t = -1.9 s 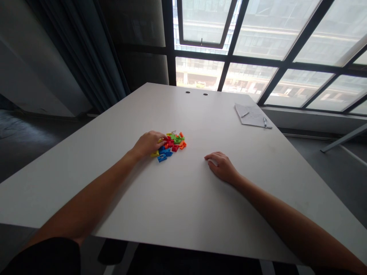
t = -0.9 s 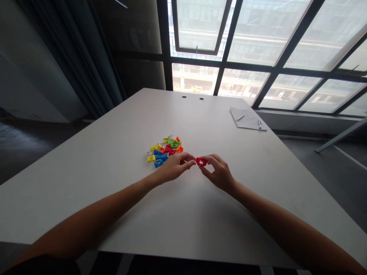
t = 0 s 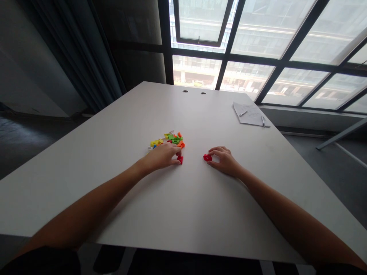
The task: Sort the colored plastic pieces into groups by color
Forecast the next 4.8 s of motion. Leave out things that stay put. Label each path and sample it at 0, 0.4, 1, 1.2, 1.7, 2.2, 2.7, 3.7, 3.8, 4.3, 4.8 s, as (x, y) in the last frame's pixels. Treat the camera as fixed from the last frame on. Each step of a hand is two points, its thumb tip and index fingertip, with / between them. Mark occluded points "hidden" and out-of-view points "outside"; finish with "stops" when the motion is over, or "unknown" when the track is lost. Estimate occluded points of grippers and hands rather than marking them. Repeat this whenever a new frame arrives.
red plastic block: (208, 157) (202, 162) hidden hidden hidden hidden hidden (214, 157) stops
red plastic block: (180, 159) (195, 163) (202, 161) (209, 157) stops
green square block: hidden hidden hidden hidden (177, 142) (177, 142) (176, 145) (201, 162) stops
left hand: (181, 162)/(179, 159) (195, 170)/(194, 156) (166, 143)/(167, 141) (169, 147)/(171, 143) (163, 139)/(164, 139) (167, 149)/(166, 144) (173, 148)/(172, 144) (203, 169)/(203, 150) (199, 158)/(197, 145) (174, 142)/(178, 135) (172, 147)/(168, 146)
right hand: (208, 161)/(208, 157) (201, 169)/(205, 161) (205, 164)/(198, 160) (210, 159)/(205, 156) (211, 158)/(206, 155) (210, 158)/(206, 154) (210, 158)/(205, 154) (213, 162)/(208, 144) stops

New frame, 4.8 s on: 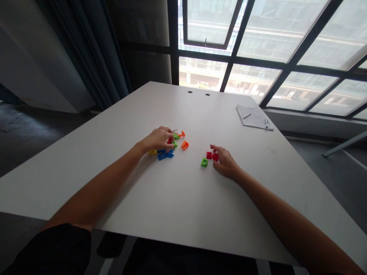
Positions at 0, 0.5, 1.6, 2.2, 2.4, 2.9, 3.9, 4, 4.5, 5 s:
flat orange piece: hidden hidden (188, 152) (186, 161) stops
orange arch piece: (185, 145) (185, 145) (195, 145) (195, 141) (195, 141) (195, 141) (197, 138) stops
orange arch piece: (182, 134) (182, 134) (182, 134) (182, 134) (182, 135) (190, 137) (198, 133) stops
small green piece: hidden hidden (191, 137) (190, 136) (190, 136) (194, 137) (203, 134) stops
small green piece: hidden hidden hidden hidden hidden hidden (175, 136) (175, 136) (189, 139) (189, 139)
left hand: (174, 146)/(171, 144) (175, 148)/(178, 146) (187, 154)/(187, 150) (185, 139)/(186, 124) (183, 136)/(185, 131) (193, 143)/(198, 131) (171, 133)/(173, 133) (175, 138)/(177, 136) (184, 137)/(194, 128) (177, 133)/(181, 132)

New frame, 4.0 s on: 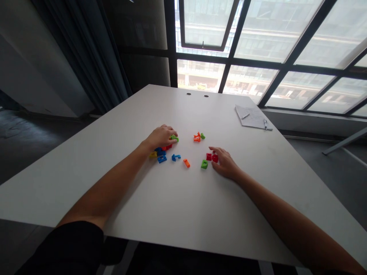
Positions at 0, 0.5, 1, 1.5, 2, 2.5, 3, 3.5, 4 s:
small green piece: (174, 138) (190, 140) stops
small white piece: (175, 133) (176, 134) (177, 135) (188, 136) (188, 136) (188, 136) (188, 136) (188, 136) hidden
small yellow piece: hidden hidden hidden hidden hidden hidden (170, 138) (176, 138) (190, 136)
left hand: (175, 141)/(177, 138) (184, 139)/(193, 130) (177, 135)/(181, 134) (182, 125)/(187, 123) (177, 142)/(181, 137) (177, 139)/(180, 142) (167, 137)/(172, 136) (175, 137)/(177, 136) (188, 132)/(189, 129)

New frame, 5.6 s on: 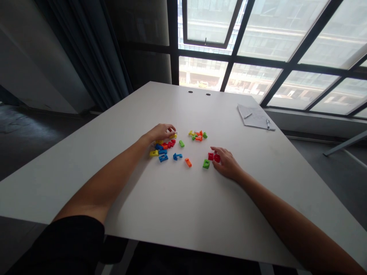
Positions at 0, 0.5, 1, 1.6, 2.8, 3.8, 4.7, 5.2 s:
flat green piece: (182, 144) (182, 144) (182, 144) (189, 148) (195, 154) stops
flat white piece: hidden hidden (180, 141) (186, 149) (192, 155) stops
small red-orange piece: (165, 146) (165, 146) (165, 146) (165, 146) (165, 146) (165, 146) (165, 148) (173, 152)
left hand: (175, 134)/(175, 132) (170, 133)/(172, 131) (180, 140)/(184, 143) (185, 150)/(192, 148) (155, 137)/(161, 134) (157, 145)/(161, 139) (164, 149)/(167, 147) (170, 150)/(170, 151)
right hand: (214, 161)/(210, 149) (214, 161)/(210, 149) (214, 161)/(210, 148) (214, 161)/(210, 148) (215, 155)/(210, 146) (172, 144)/(168, 141) (174, 143)/(174, 136) (176, 146)/(174, 141)

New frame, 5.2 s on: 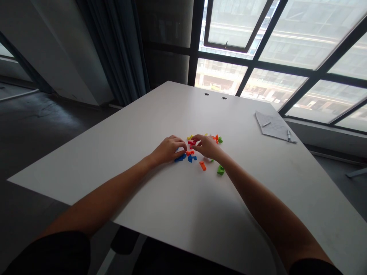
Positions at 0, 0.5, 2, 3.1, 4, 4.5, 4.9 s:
flat green piece: (211, 158) (211, 158) (211, 158) (208, 161) (196, 183) stops
flat white piece: (206, 159) (206, 159) (206, 159) (204, 164) (191, 186) stops
blue arch piece: (192, 158) (192, 158) (192, 158) (192, 158) (205, 149) (212, 144) (224, 146)
blue square block: (179, 159) (179, 159) (179, 159) (180, 157) (180, 158) (180, 157) (189, 162)
flat blue piece: (180, 153) (180, 153) (212, 147) hidden (192, 178) stops
red arch piece: (193, 143) (195, 146) (197, 149) stops
left hand: (185, 151)/(186, 152) (173, 143)/(177, 143) (187, 150)/(187, 147) (180, 162)/(186, 155) (180, 161)/(184, 156) (181, 161)/(183, 156) (189, 162)/(192, 156)
right hand: (192, 147)/(190, 142) (199, 151)/(191, 142) (212, 149)/(209, 148) (203, 166)/(198, 162) (190, 161)/(185, 159) (212, 145)/(207, 143) (225, 143)/(222, 140)

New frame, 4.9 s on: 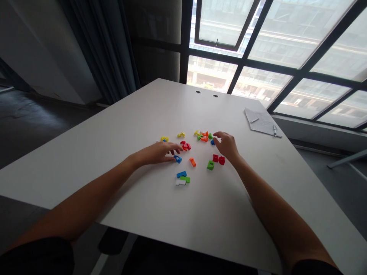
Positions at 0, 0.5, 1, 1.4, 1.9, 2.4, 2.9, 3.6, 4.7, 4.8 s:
flat orange piece: (193, 162) (193, 162) (211, 142) (220, 141) (212, 145) (190, 162) (185, 166) stops
blue square block: (178, 159) (178, 159) (181, 158) (191, 160) (206, 161) stops
left hand: (178, 159)/(182, 153) (177, 161)/(182, 154) (181, 160)/(186, 152) (187, 160)/(194, 157) (190, 141)/(200, 131) (166, 140)/(171, 133) (165, 139)/(170, 131) (160, 135)/(165, 129) (181, 150)/(181, 143) (181, 150)/(182, 144)
right hand: (215, 138)/(212, 136) (190, 165)/(191, 161) (213, 145)/(210, 142) (221, 144)/(218, 140) (217, 147)/(211, 140) (191, 164)/(188, 160) (192, 168)/(182, 158) (189, 165)/(183, 164) (190, 148)/(184, 137) (191, 149)/(185, 139)

